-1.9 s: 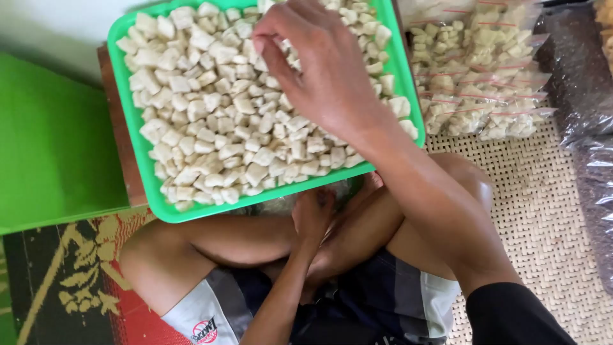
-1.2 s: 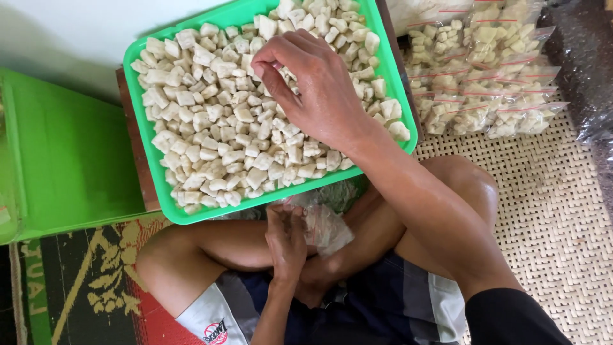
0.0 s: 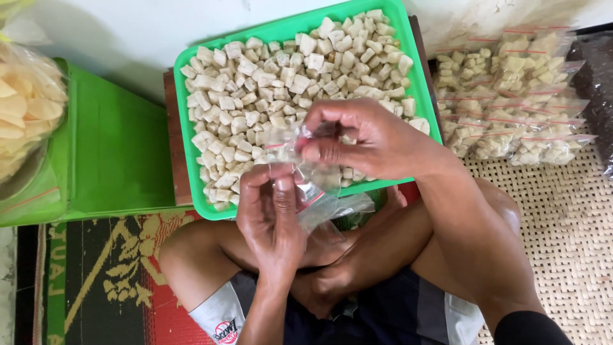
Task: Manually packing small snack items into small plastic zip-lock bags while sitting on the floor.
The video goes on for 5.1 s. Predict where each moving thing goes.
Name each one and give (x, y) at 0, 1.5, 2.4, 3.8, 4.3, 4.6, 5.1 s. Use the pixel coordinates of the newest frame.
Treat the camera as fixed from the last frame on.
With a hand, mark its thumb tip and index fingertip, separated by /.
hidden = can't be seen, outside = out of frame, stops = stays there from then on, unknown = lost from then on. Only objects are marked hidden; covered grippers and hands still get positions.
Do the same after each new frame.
small clear zip-lock bag with red seal: (290, 149) (294, 103) (286, 68) (286, 99) (285, 99) (285, 99) (280, 92)
bunch of empty clear zip-lock bags: (328, 204) (313, 222) stops
left hand: (290, 179)/(287, 170) (320, 238)/(315, 239) (291, 92)/(301, 93) (286, 99)/(290, 105) (282, 100)/(289, 104) (280, 100)/(290, 107) (290, 104)/(290, 107)
right hand: (309, 155)/(312, 148) (320, 93)/(311, 89) (302, 94)/(310, 96) (296, 106)/(294, 97) (297, 108)/(292, 98) stops

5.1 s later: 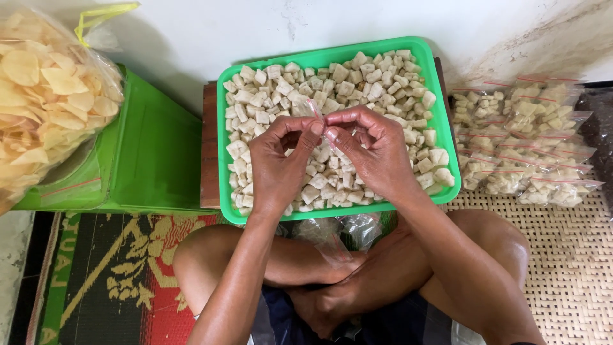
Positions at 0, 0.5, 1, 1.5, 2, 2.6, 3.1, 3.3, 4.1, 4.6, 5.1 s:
small clear zip-lock bag with red seal: (313, 115) (306, 114) (306, 117) (314, 120) (320, 126) (315, 119) (319, 125) (321, 127) (320, 129) (322, 125) (326, 138)
left hand: (322, 126)/(321, 128) (315, 125)/(316, 128) (311, 127)/(313, 133) (324, 138)/(321, 137) (319, 136)/(318, 138) (321, 137)/(319, 138) (319, 131)/(318, 133) (322, 128)/(321, 131) (306, 124)/(311, 130) (322, 130)/(318, 126) (318, 140)/(314, 139)
right hand: (328, 131)/(325, 120) (324, 139)/(324, 124) (325, 142)/(327, 128) (331, 138)/(333, 129) (334, 131)/(331, 131) (328, 137)/(330, 129) (337, 126)/(332, 132) (335, 127)/(331, 133) (346, 118)/(338, 127) (328, 131)/(333, 123) (332, 128)/(333, 128)

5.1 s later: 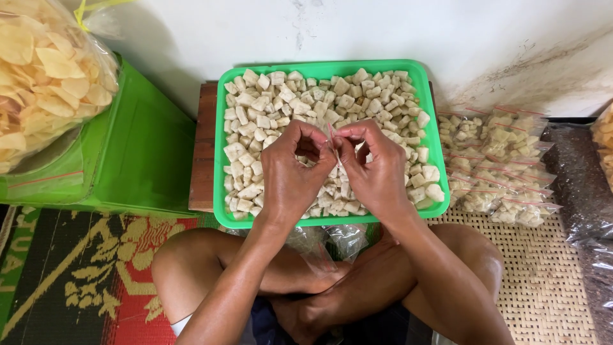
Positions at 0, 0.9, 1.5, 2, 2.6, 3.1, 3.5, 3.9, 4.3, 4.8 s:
small clear zip-lock bag with red seal: (333, 146) (332, 154) (324, 158) (321, 152) (318, 148) (319, 133) (320, 134) (331, 160) (319, 146) (300, 108)
left hand: (326, 146)/(323, 145) (340, 181)/(343, 106) (324, 182)/(341, 123) (325, 174)/(327, 127) (313, 170)/(323, 116) (300, 126)/(295, 88) (309, 153)/(312, 86) (321, 183)/(344, 131) (331, 159)/(333, 131) (327, 121)/(306, 90)
right hand: (338, 136)/(341, 136) (346, 150)/(335, 163) (343, 159)/(321, 162) (345, 153)/(315, 135) (337, 161)/(312, 133) (342, 156)/(312, 129) (341, 163)/(315, 128) (339, 173)/(324, 156) (348, 162)/(325, 137) (325, 158)/(337, 134)

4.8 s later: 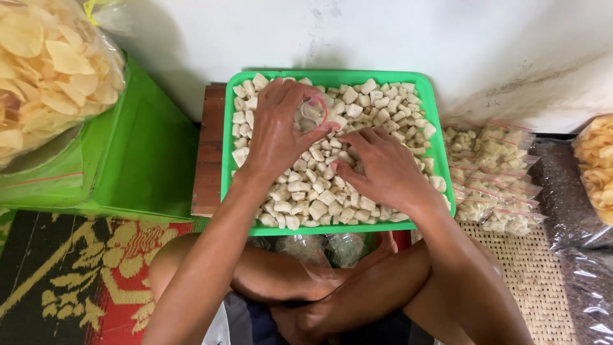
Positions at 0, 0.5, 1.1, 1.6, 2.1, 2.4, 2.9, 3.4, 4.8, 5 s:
small clear zip-lock bag with red seal: (310, 113) (306, 112) (309, 112) (302, 108) (295, 106) (293, 108) (293, 109) (287, 112) (294, 112) (294, 110)
small handful of pale snack cubes: hidden (348, 136) (324, 94) (300, 100) (295, 106) (297, 109) (294, 109) (290, 114) (298, 118) (299, 120)
left hand: (336, 127)/(318, 96) (331, 124)/(312, 98) (327, 119)/(307, 97) (328, 118)/(302, 90) (327, 117)/(302, 89) (326, 113)/(299, 89) (317, 112)/(296, 92) (312, 118)/(295, 91) (324, 117)/(296, 81) (318, 122)/(296, 82)
right hand: (334, 162)/(343, 140) (342, 140)/(331, 131) (324, 110)/(312, 85) (314, 100)/(299, 84) (309, 92)/(292, 83) (316, 95)/(300, 80) (311, 117)/(299, 102) (304, 127)/(290, 96) (317, 103)/(290, 112) (308, 113)/(289, 112)

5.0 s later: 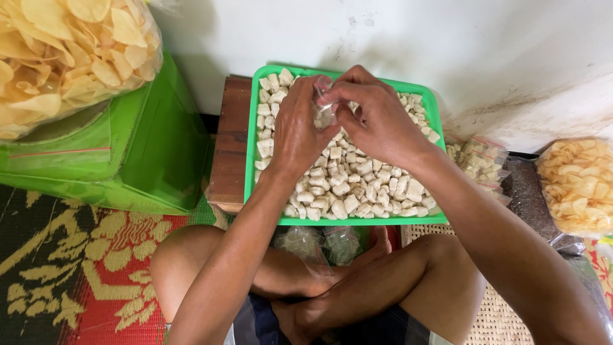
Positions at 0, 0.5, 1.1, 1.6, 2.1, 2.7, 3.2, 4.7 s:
small clear zip-lock bag with red seal: (325, 105) (328, 114) (324, 108) (325, 110) (327, 111) (328, 113) (326, 114) (340, 115)
small handful of pale snack cubes: (324, 117) (326, 124) (318, 117) (319, 117) (320, 117) hidden hidden (339, 124)
pale snack cube: hidden hidden hidden (357, 134) (373, 94) (333, 104) (324, 115) hidden
left hand: (339, 120)/(329, 81) (343, 125)/(338, 90) (335, 107)/(334, 89) (340, 108)/(337, 91) (338, 118)/(335, 87) (338, 123)/(339, 95) (344, 116)/(339, 96) (332, 97)/(334, 104)
right hand: (342, 108)/(324, 106) (342, 126)/(323, 122) (379, 124)/(372, 103) (364, 141)/(366, 129) (369, 105)/(377, 82) (342, 117)/(349, 106) (340, 124)/(337, 118) (361, 114)/(344, 114)

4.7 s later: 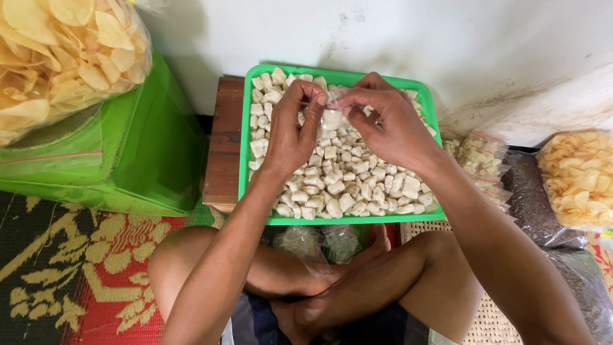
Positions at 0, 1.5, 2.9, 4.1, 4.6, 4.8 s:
small clear zip-lock bag with red seal: (330, 111) (327, 97) (324, 108) (329, 104) (336, 108) (337, 110)
small handful of pale snack cubes: (329, 121) (309, 110) (315, 118) (324, 118) (330, 119) (331, 122)
pale snack cube: hidden hidden (366, 87) (332, 102) (340, 105) (343, 108)
left hand: (322, 94)/(324, 101) (325, 107)/(319, 83) (337, 115)/(325, 91) (347, 121)/(324, 89) (345, 124)/(330, 92) (352, 125)/(337, 97)
right hand: (352, 110)/(335, 110) (363, 84)/(364, 80) (369, 95)/(369, 81) (351, 97)/(345, 98) (361, 98)/(342, 95) (365, 98)/(348, 97)

